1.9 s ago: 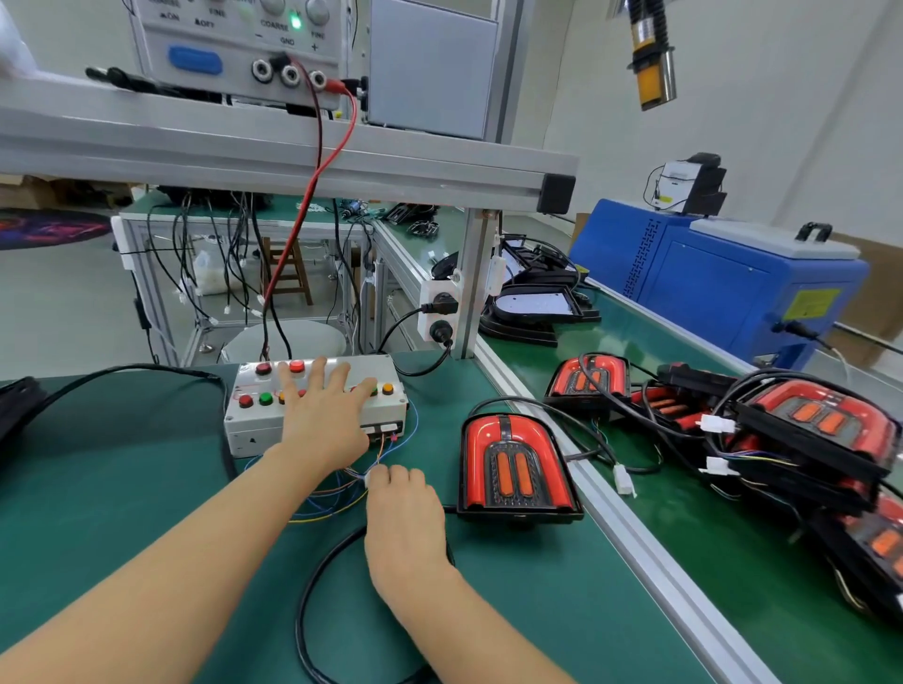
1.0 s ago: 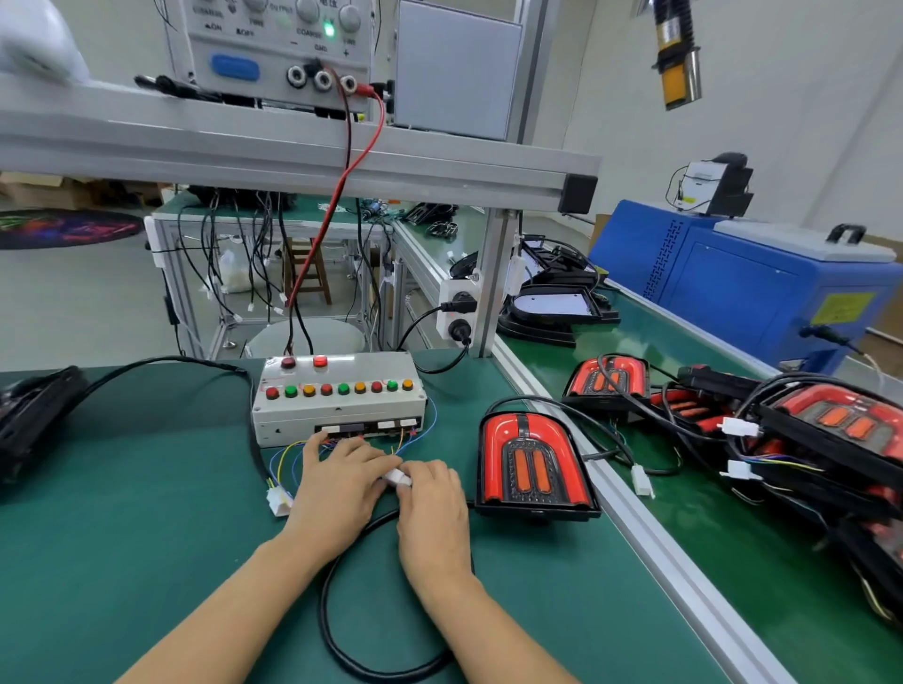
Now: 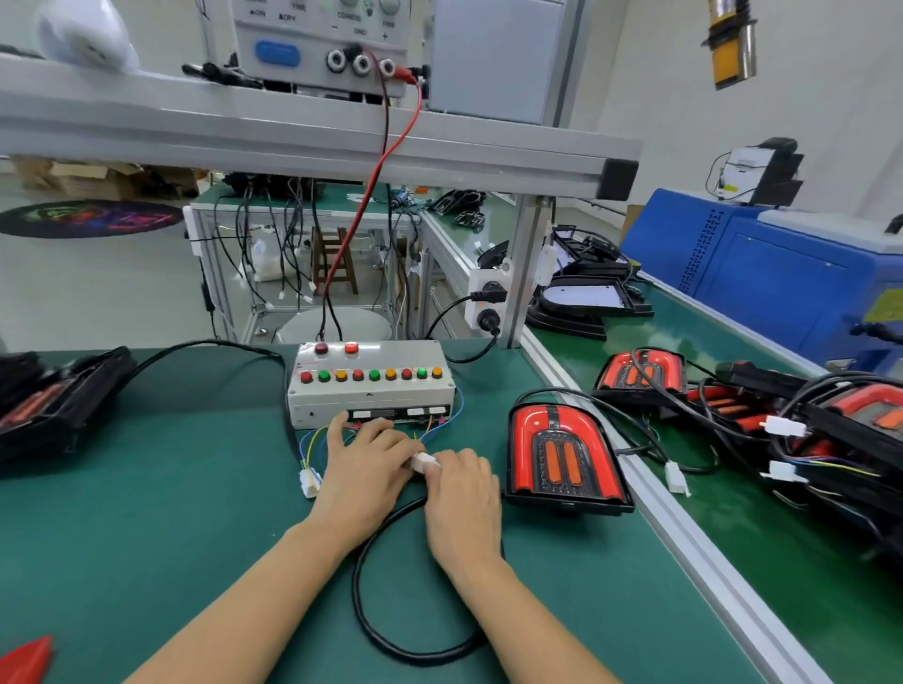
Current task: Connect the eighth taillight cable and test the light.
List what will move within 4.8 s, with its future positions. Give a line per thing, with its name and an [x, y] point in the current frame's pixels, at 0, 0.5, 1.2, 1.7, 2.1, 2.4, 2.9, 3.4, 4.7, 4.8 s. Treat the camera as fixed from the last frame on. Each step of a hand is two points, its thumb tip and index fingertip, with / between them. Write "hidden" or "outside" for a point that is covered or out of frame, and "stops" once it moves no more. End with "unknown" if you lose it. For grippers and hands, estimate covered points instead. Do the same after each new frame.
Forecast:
red and black taillight with cable: [564, 458] [564, 458] [564, 458] [564, 458] [564, 458] [573, 460] [567, 455] [593, 418] [716, 343] [719, 347]
white test connector with colored wires: [419, 461] [411, 465] stops
left hand: [403, 474]/[414, 458] [392, 464]/[401, 460] [391, 466]/[392, 463] [398, 548]/[349, 541] [376, 523]/[360, 540] [438, 372]/[449, 381] [548, 431]/[485, 386] [570, 422]/[532, 359] [680, 385]/[680, 344] [689, 389]/[689, 350]
right hand: [433, 454]/[432, 462] [412, 456]/[422, 480] [414, 456]/[430, 491] [448, 424]/[448, 418] [596, 356]/[588, 364] [619, 418]/[616, 439] [589, 453]/[584, 435] [622, 410]/[616, 390] [718, 323]/[765, 328] [718, 321]/[774, 338]

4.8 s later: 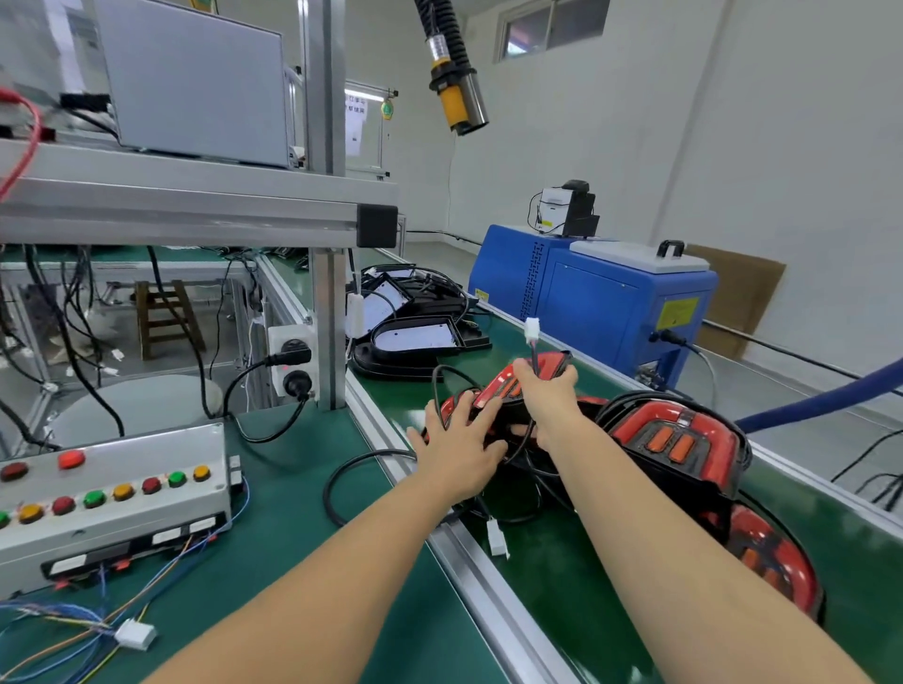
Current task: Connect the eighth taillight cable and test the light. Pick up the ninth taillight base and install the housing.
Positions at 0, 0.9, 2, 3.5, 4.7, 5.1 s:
left hand: [500, 435]/[498, 392] [486, 433]/[476, 392] [275, 566]/[265, 488] outside outside unknown
right hand: [518, 360]/[572, 368] [523, 414]/[528, 365] [294, 538]/[312, 469] outside outside outside

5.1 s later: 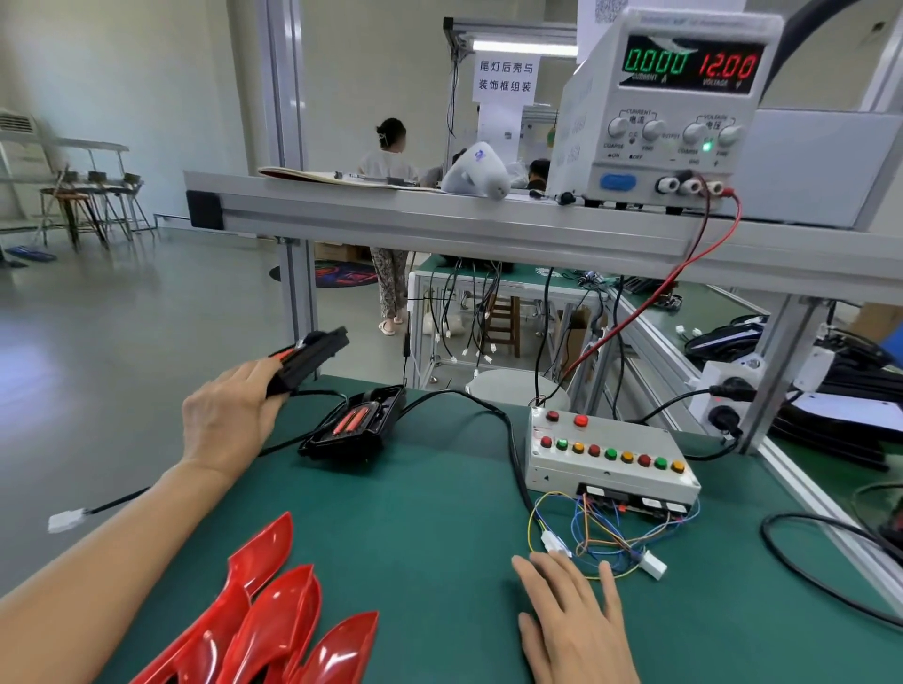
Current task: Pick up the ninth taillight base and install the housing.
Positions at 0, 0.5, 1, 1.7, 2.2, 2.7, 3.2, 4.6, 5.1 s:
black taillight base with orange strips and cable: [299, 362] [566, 464] [732, 593] [733, 632] [722, 642] [760, 654] [760, 654] [753, 642] [760, 653]
curved red housing piece: hidden hidden hidden [313, 669] [313, 669] [334, 641] [522, 539] [795, 604] [790, 602]
left hand: [275, 401]/[273, 374] [519, 491]/[530, 501] [476, 566]/[486, 490] [387, 491]/[409, 463] [362, 566]/[386, 547] [380, 553]/[402, 556] [502, 456]/[518, 448] [648, 550]/[657, 538] [728, 528]/[713, 536]
right hand: [536, 606]/[525, 562] [592, 494]/[555, 458] [780, 589]/[742, 580] [769, 627]/[749, 631] [720, 573]/[705, 520] [591, 588]/[571, 529] [513, 593]/[510, 517] [818, 644]/[801, 587] [815, 658]/[794, 586]

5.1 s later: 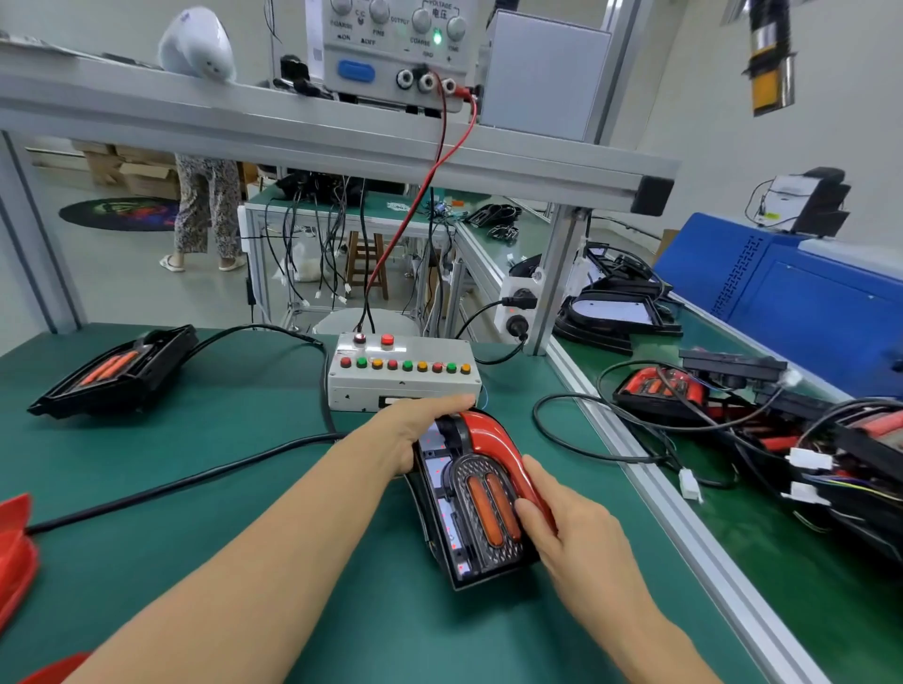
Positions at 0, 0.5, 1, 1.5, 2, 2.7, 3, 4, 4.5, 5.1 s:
black taillight base with orange strips and cable: [480, 498] [481, 506] [481, 506] [480, 508] [483, 510] [479, 513] [483, 513] [482, 521] stops
right hand: [520, 491]/[515, 442] [516, 504]/[519, 449] [509, 517]/[513, 455] [510, 519]/[506, 477] [511, 520]/[497, 499] [511, 525]/[496, 506] [513, 529]/[499, 507] [507, 536]/[497, 510] [513, 540]/[495, 514] [513, 531]/[501, 513]

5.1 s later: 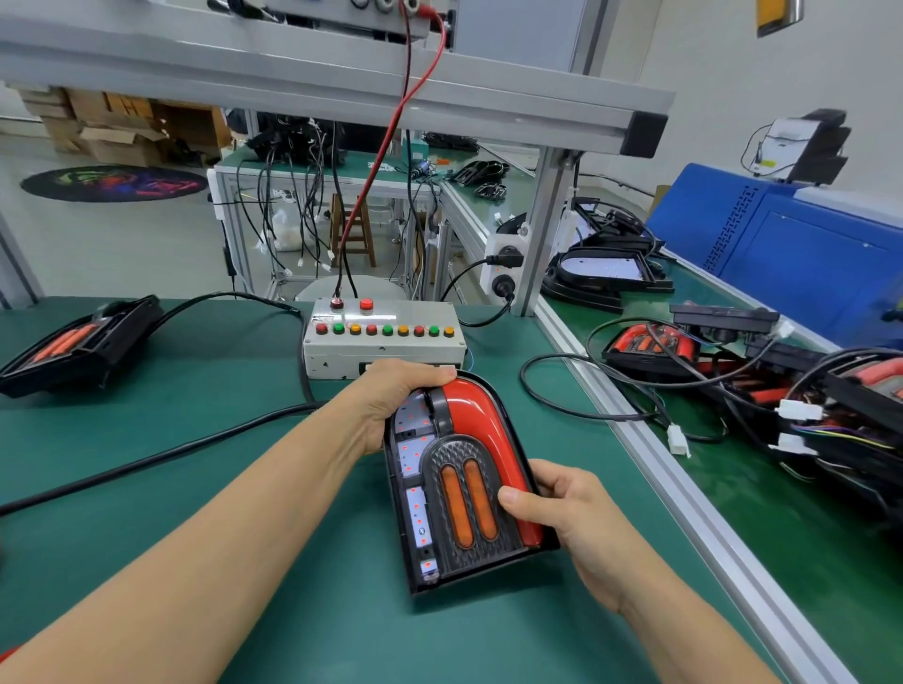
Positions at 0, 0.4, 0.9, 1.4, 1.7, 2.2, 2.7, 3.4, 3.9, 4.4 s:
black taillight base with orange strips and cable: [466, 485] [471, 464] [483, 456] [358, 471] stops
curved red housing piece: [491, 429] [497, 427] [502, 428] [411, 450] stops
curved red housing piece: hidden outside outside outside outside outside [11, 654] [43, 624] [62, 598] [62, 598]
left hand: [457, 381]/[456, 386] [439, 372]/[444, 390] [285, 375]/[314, 359] outside outside outside outside outside outside outside
right hand: [496, 494]/[485, 476] [500, 472]/[487, 475] [515, 455]/[518, 453] [323, 500]/[348, 453] [80, 658]/[119, 576] outside [32, 635]/outside [140, 643]/[77, 615] [125, 610]/[74, 593] [85, 577]/[53, 517]

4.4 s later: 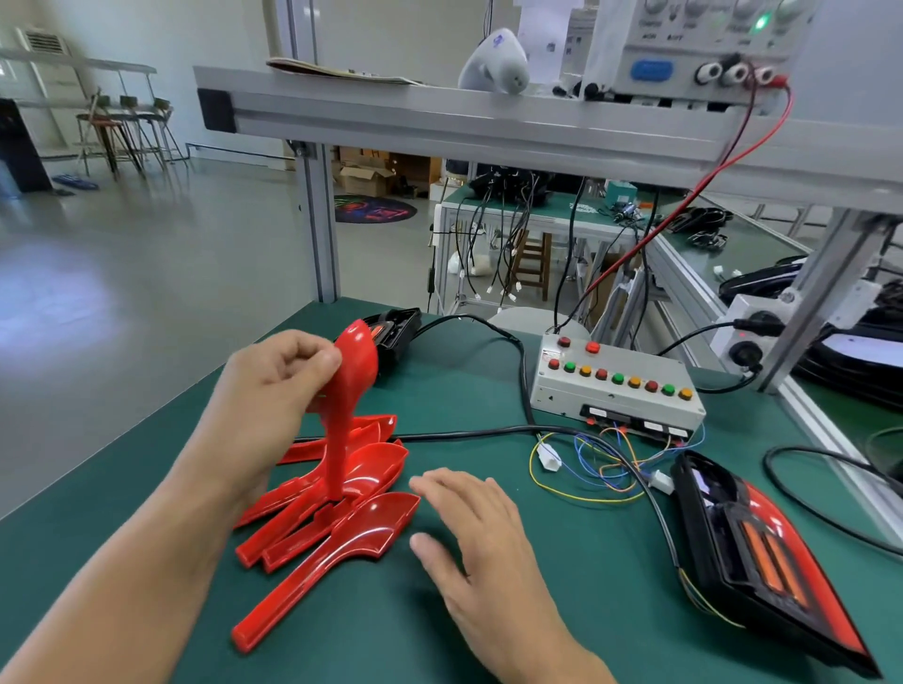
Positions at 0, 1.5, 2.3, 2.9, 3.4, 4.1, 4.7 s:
black taillight base with orange strips and cable: [765, 557] [732, 539] [730, 490] [719, 496] [734, 490] [726, 471] [740, 481]
curved red housing piece: [794, 543] hidden [755, 451] [756, 470] [778, 470] [769, 432] [788, 443]
curved red housing piece: [344, 392] [878, 451] [713, 449] [692, 471] [720, 480] [739, 462] [760, 468]
left hand: [334, 352]/[349, 362] [694, 470]/[699, 474] [639, 409]/[665, 416] [617, 412]/[655, 431] [673, 453]/[665, 423] [646, 428]/[636, 405] [661, 440]/[651, 410]
right hand: [409, 532]/[393, 476] [754, 487]/[745, 450] [696, 526]/[696, 489] [650, 579]/[670, 520] [675, 539]/[687, 497] [704, 543]/[689, 506] [697, 569]/[691, 517]

